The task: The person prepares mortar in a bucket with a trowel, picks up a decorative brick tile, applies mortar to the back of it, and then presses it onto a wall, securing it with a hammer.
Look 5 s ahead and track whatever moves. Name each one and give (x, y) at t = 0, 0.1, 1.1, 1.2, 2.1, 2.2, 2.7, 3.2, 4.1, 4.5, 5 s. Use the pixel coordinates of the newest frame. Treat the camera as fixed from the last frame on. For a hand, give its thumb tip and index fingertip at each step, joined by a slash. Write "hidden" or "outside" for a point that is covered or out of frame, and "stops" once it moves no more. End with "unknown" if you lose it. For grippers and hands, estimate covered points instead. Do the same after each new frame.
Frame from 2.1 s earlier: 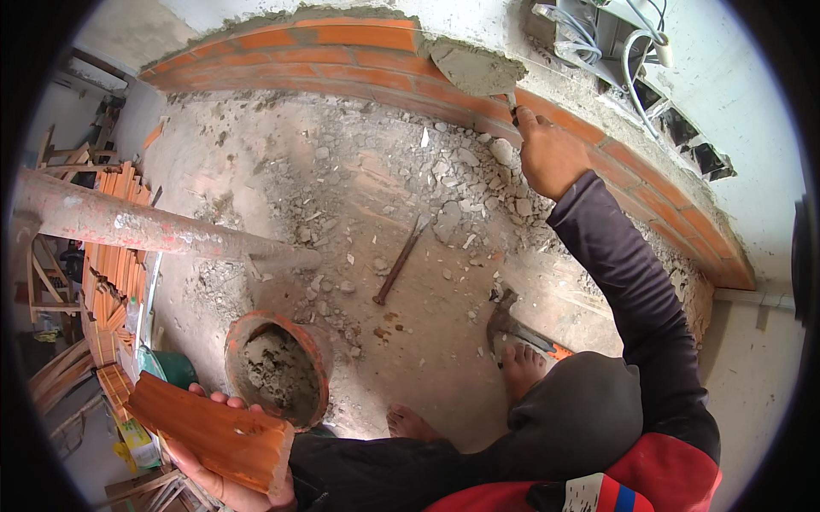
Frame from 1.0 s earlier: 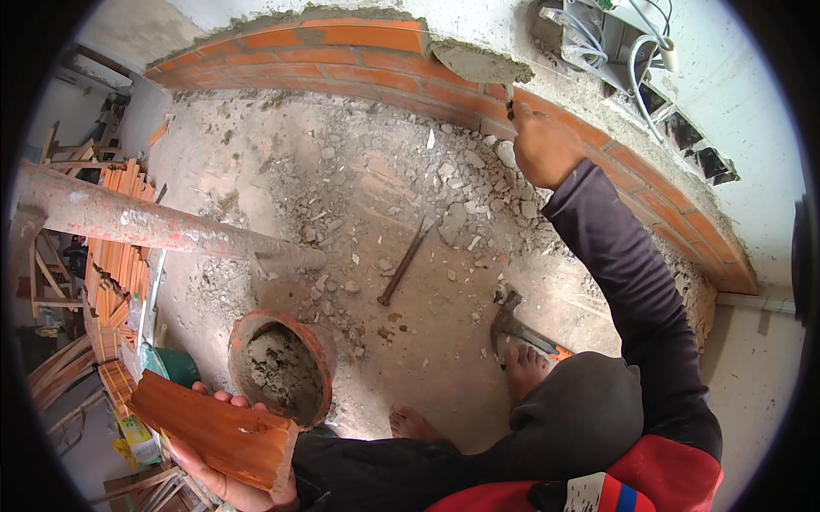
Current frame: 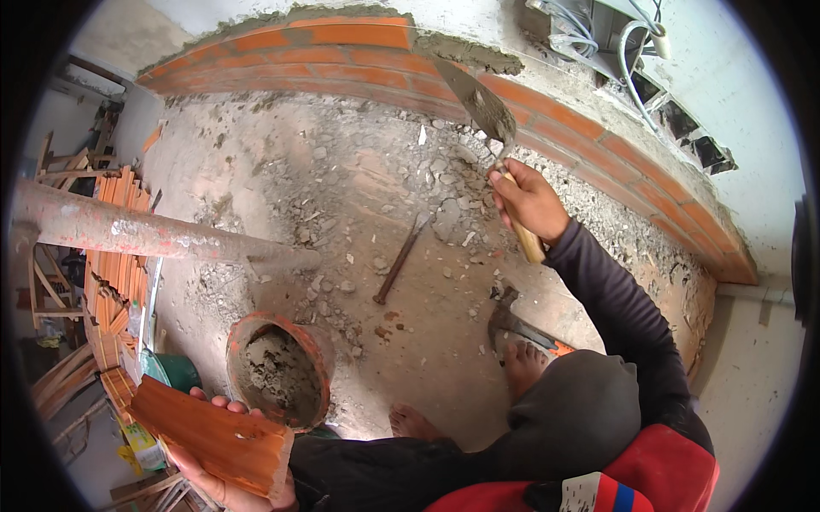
steel trowel with wooden handle: (489, 114) (478, 106) (521, 132) (526, 114) (512, 111) (527, 112) (524, 86) (566, 106) (571, 134) (539, 131) (547, 165)
orange ribbed brick tile: (211, 435) (209, 438) (206, 435) (212, 428) (204, 452) (209, 442) (209, 443) (206, 443) (190, 492) (189, 494) outside
left hand: (172, 443)/(194, 389) (168, 442)/(191, 390) (166, 441)/(188, 390) (170, 433)/(194, 384) (163, 461)/(176, 405) (170, 454)/(180, 398) (169, 453)/(186, 395) (166, 452)/(183, 395) (164, 509)/(151, 455) (163, 509)/(150, 454) outside
right hand: (492, 176)/(491, 186) (478, 161)/(477, 173) (528, 182)/(513, 200) (533, 160)/(523, 180) (534, 137)/(534, 158) (549, 174)/(547, 176) (569, 148)/(562, 123) (602, 172)/(597, 149) (585, 198)/(591, 175) (542, 194)/(545, 193) (556, 224)/(554, 231)

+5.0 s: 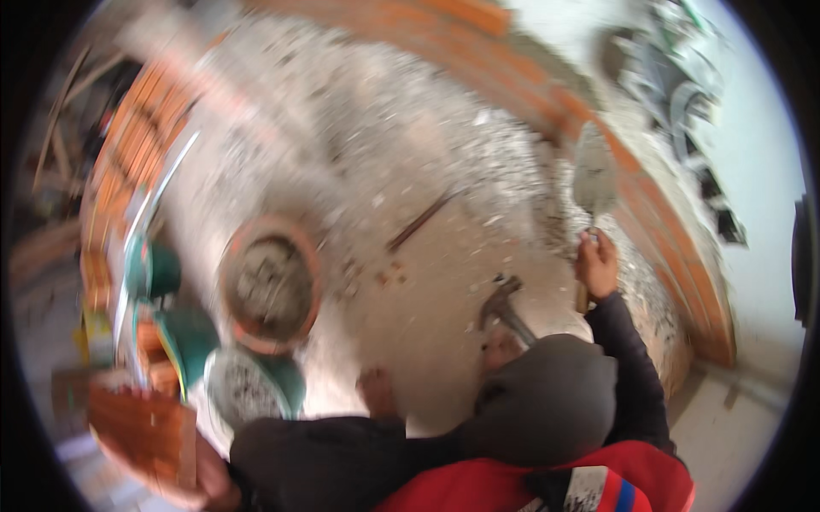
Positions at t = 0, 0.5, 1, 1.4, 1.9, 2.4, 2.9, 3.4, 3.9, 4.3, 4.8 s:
steel trowel with wooden handle: (593, 183) (299, 250) (288, 283) (302, 295) (357, 281) (625, 169) (624, 169) (620, 179) (618, 142) (649, 178) (609, 156)
orange ribbed brick tile: (143, 435) (152, 428) (154, 423) (157, 413) (145, 401) (147, 350) (153, 331) (152, 328) (160, 329) (159, 329) (161, 317)
left hand: (114, 441)/(105, 391) (120, 465)/(114, 416) (121, 451)/(114, 403) (119, 436)/(119, 387) (110, 421)/(118, 377) (109, 356)/(133, 315) (110, 328)/(135, 287) (114, 333)/(140, 290) (116, 341)/(146, 302) (116, 342)/(148, 305) (119, 321)/(147, 280)
right hand: (584, 235)/(578, 242) (350, 243)/(354, 229) (314, 267)/(324, 257) (326, 280)/(338, 266) (425, 304)/(433, 286) (649, 212)/(644, 215) (617, 223)/(626, 221) (631, 222)/(620, 239) (634, 163)/(634, 189) (660, 207)/(658, 232) (590, 202)/(601, 202)

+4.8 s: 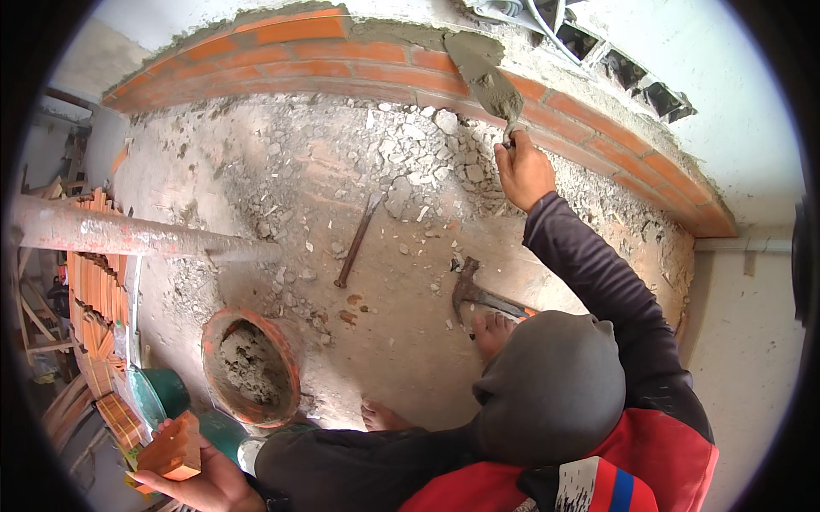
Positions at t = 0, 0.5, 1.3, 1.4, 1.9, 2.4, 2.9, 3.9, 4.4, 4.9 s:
steel trowel with wooden handle: (496, 93) (509, 117) (440, 96) (433, 83) (409, 79) (387, 81) (438, 54) (257, 329) (251, 380) (247, 377)
orange ribbed brick tile: (169, 451) (166, 452) (166, 458) (167, 454) (168, 457) (169, 459) (173, 467) (191, 507) outside outside
left hand: (140, 468)/(144, 425) (136, 466)/(139, 426) (139, 475)/(148, 437) (140, 472)/(147, 432) (142, 480)/(146, 436) (143, 484)/(147, 445) (150, 494)/(142, 454) outside/(160, 511) outside outside
right hand: (499, 150)/(512, 143) (503, 165)/(500, 170) (439, 145)/(449, 152) (433, 130)/(440, 137) (413, 118)/(421, 127) (388, 120)/(400, 125) (467, 129)/(471, 105) (319, 318)/(303, 304) (267, 354)/(267, 346) (252, 354)/(257, 347)

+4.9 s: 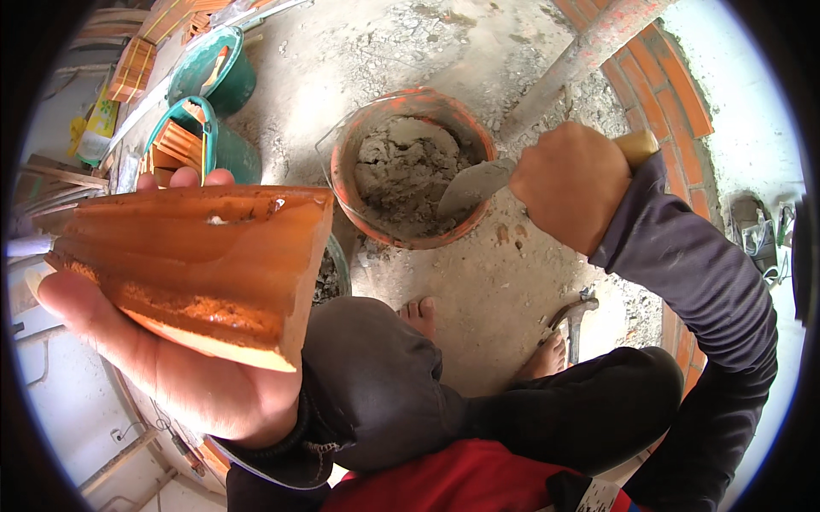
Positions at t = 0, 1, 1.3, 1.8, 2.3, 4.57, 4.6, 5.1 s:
steel trowel with wooden handle: (480, 183) (490, 201) (584, 216) (701, 192) (707, 197) (681, 228) (682, 231) (708, 260)
orange ribbed brick tile: (199, 269) (200, 261) (198, 215) (246, 174) (290, 147) (368, 112) (373, 111) (408, 108)
left hand: (67, 308)/(127, 189) (58, 295)/(128, 160) (79, 244)/(164, 155) (115, 179)/(212, 109) (180, 109)/(260, 70) outside/(365, 26) outside/(371, 25) (348, 16)/(414, 40)
right hand: (548, 188)/(555, 190) (557, 214)/(569, 221) (628, 276)/(636, 275) (705, 230)/(702, 235) (707, 215)/(698, 229) (654, 240)/(649, 243) (654, 244)/(649, 246) (679, 310)/(692, 302)

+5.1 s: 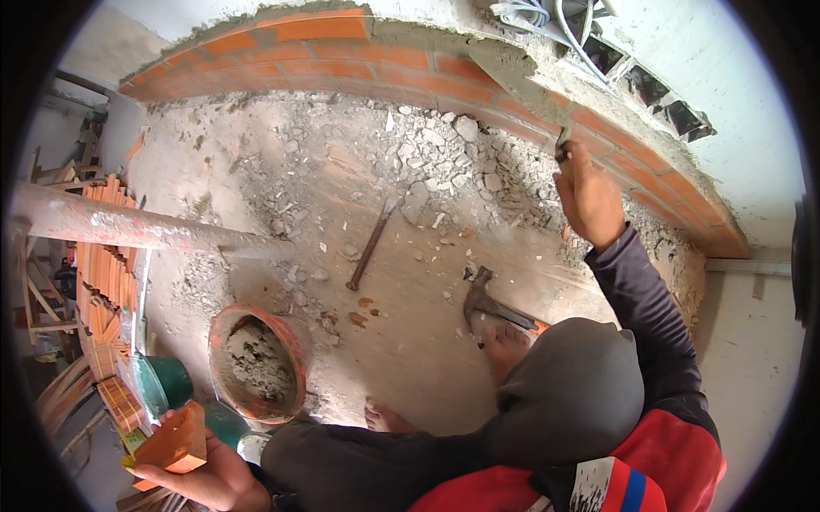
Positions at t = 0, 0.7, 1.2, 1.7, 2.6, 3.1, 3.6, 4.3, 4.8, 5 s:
steel trowel with wooden handle: (528, 92) (568, 95) (582, 102) (534, 107) (296, 342) (325, 289) (379, 297) (262, 470) (286, 471) (297, 469)
orange ribbed brick tile: (170, 443) (172, 435) (172, 437) (173, 431) outside outside outside outside outside outside
left hand: (140, 466)/(148, 423) (139, 462)/(153, 422) (140, 461)/(150, 422) (140, 452)/(147, 409) outside outside outside outside outside/(313, 509) outside/(313, 509)
right hand: (564, 177)/(567, 150) (598, 160)/(596, 130) (600, 170)/(602, 140) (546, 161)/(542, 174) (352, 320)/(330, 316) (387, 318)/(391, 310) (420, 298)/(445, 298) (249, 465)/(246, 459) (274, 471)/(268, 465) (280, 469)/(273, 461)

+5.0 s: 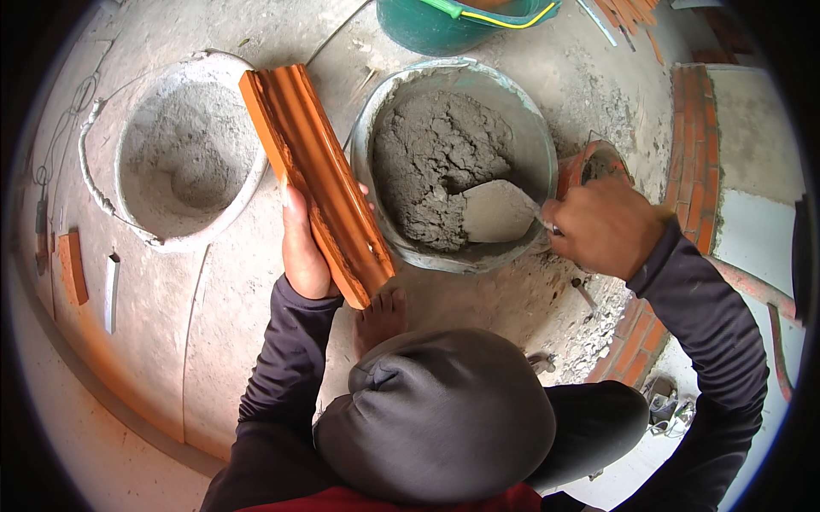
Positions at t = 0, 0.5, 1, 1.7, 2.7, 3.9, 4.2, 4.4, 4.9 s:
steel trowel with wooden handle: (501, 212) (525, 194) (544, 206) (567, 193) (616, 171) (590, 116) (567, 146) (548, 166) (563, 171)
orange ribbed brick tile: (316, 183) (300, 196) (345, 175) (462, 176) (443, 181) (451, 177) (444, 170) (441, 167) (356, 155)
left hand: (271, 190)/(344, 172) (235, 221)/(313, 157) (334, 212)/(344, 141) (427, 206)/(466, 146) (395, 186)/(453, 143) (385, 144)/(473, 139) (371, 137)/(474, 132) (366, 131)/(449, 115) (280, 131)/(339, 95)
right hand: (563, 234)/(569, 223) (584, 243)/(588, 230) (591, 277)/(589, 274) (549, 334)/(568, 275) (642, 326)/(640, 299) (687, 188)/(690, 183) (656, 211)/(653, 236) (628, 226)/(626, 252) (624, 232)/(628, 227)

